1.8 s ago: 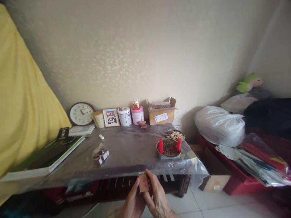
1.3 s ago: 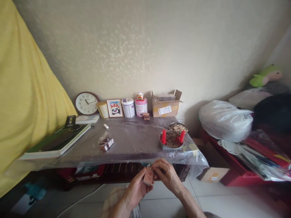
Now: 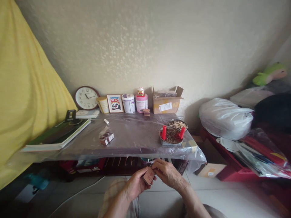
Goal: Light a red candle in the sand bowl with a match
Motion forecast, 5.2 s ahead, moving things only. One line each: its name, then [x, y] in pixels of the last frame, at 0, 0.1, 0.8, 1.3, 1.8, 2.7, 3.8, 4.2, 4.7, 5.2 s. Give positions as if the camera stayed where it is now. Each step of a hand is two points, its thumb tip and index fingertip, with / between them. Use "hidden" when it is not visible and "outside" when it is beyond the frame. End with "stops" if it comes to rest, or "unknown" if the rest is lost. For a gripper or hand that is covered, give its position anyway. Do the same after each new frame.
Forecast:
small brown matchbox: [149, 176] [149, 176] [148, 174] [148, 172] [145, 165] [146, 166] [149, 163] stops
left hand: [148, 167]/[154, 173] [148, 167]/[154, 173] [147, 166]/[152, 164] [145, 165]/[150, 161] [141, 161]/[145, 157] [141, 160]/[148, 159] [147, 168]/[148, 158] [147, 167]/[149, 160] [143, 164]/[146, 159] [145, 164]/[147, 160]
right hand: [155, 169]/[154, 172] [155, 170]/[154, 173] [158, 167]/[155, 170] [159, 159]/[160, 159] [150, 173]/[150, 157] [148, 174]/[149, 158] [153, 167]/[153, 157] [154, 166]/[154, 156] [161, 157]/[160, 152] [155, 162]/[152, 159]

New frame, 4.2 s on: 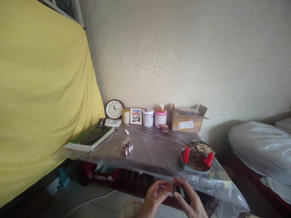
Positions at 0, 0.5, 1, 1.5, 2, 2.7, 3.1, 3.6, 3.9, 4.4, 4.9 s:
small brown matchbox: [170, 188] [168, 187] [169, 187] [168, 185] [169, 176] [162, 180] [159, 180] stops
wooden matchstick: hidden hidden hidden hidden [178, 173] [198, 169] [202, 168] [200, 162] [199, 157] [195, 150] [192, 149]
left hand: [168, 192]/[169, 184] [163, 187]/[166, 182] [165, 187]/[167, 183] [165, 185]/[167, 181] [166, 176]/[168, 176] [158, 178]/[159, 177] [154, 178]/[155, 177] stops
right hand: [175, 194]/[174, 181] [184, 184]/[181, 178] [177, 189]/[172, 184] [176, 188]/[173, 185] [185, 181]/[181, 177] [203, 175]/[201, 175] [207, 174]/[206, 173] [206, 168]/[203, 167] [203, 162]/[202, 159] [200, 154]/[199, 153] [197, 152]/[196, 152]

